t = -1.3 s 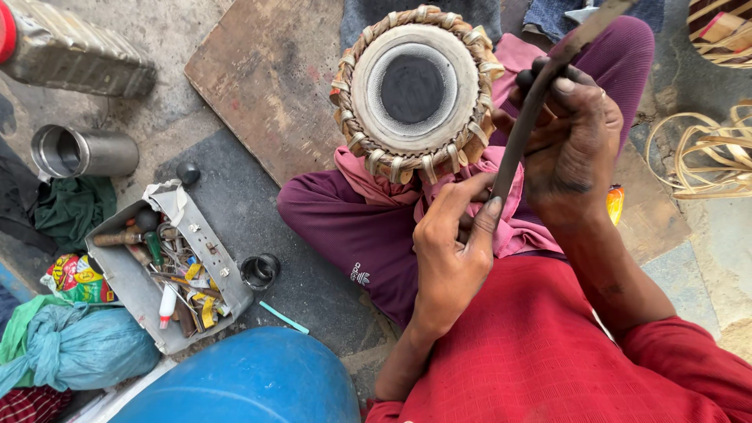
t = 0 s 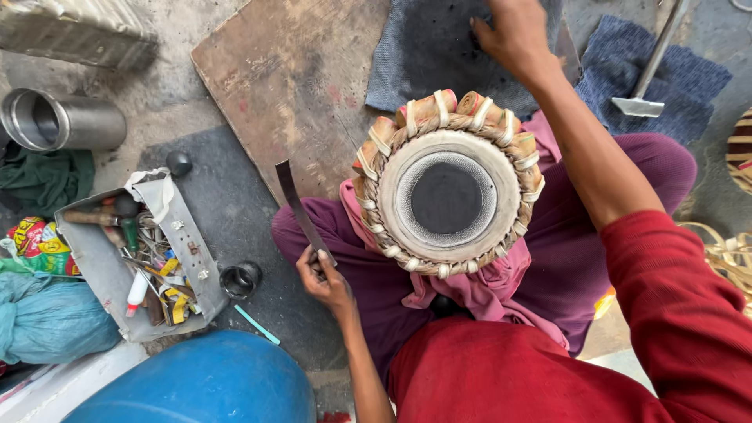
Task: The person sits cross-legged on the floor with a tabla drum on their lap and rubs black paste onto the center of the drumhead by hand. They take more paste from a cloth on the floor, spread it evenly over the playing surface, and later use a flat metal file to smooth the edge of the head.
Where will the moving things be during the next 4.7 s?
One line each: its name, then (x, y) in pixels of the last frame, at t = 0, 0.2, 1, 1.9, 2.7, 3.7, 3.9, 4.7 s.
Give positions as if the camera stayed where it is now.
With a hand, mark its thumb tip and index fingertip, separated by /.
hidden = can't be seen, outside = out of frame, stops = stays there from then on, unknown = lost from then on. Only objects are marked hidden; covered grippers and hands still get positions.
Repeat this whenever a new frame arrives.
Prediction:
flat metal file: (302, 220) (304, 217) (310, 211) (293, 164) (380, 115) (377, 123) (377, 124) (381, 114)
stained blue-grey cloth: (447, 53) (447, 53) hidden (425, 84) stops
left hand: (322, 253)/(316, 246) (322, 252)/(317, 246) (321, 248)/(317, 241) (325, 233)/(322, 223) (368, 165)/(358, 147) (370, 162)/(358, 146) stops
right hand: (478, 20)/outside (471, 28)/(450, 5) unknown

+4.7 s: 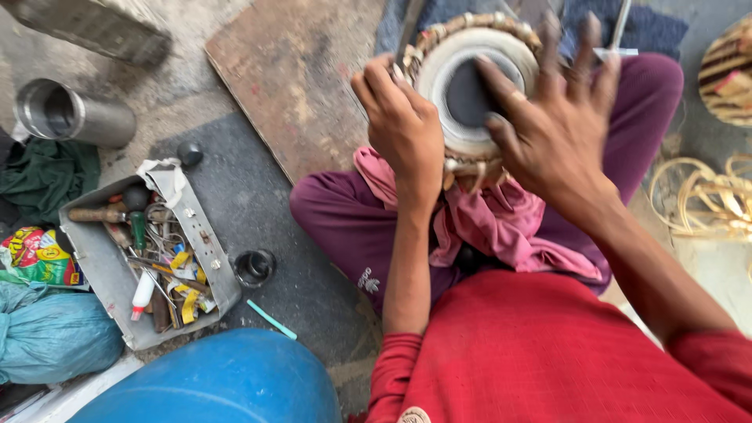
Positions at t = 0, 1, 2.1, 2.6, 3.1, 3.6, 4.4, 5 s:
flat metal file: (410, 26) (406, 31) (406, 31) (408, 25) (405, 27) (386, 97) (578, 71) (559, 75)
left hand: (397, 78)/(388, 61) (396, 78)/(387, 60) (397, 78)/(388, 62) (395, 78)/(388, 62) (394, 84)/(387, 69) (381, 164)/(382, 163) (434, 119)/(382, 88) (434, 116)/(384, 95)
right hand: (484, 123)/(482, 77) (495, 144)/(500, 93) (481, 161)/(478, 111) (488, 162)/(493, 106) (488, 132)/(524, 70) (511, 57)/outside (601, 50)/(582, 66) (570, 67)/(563, 86)

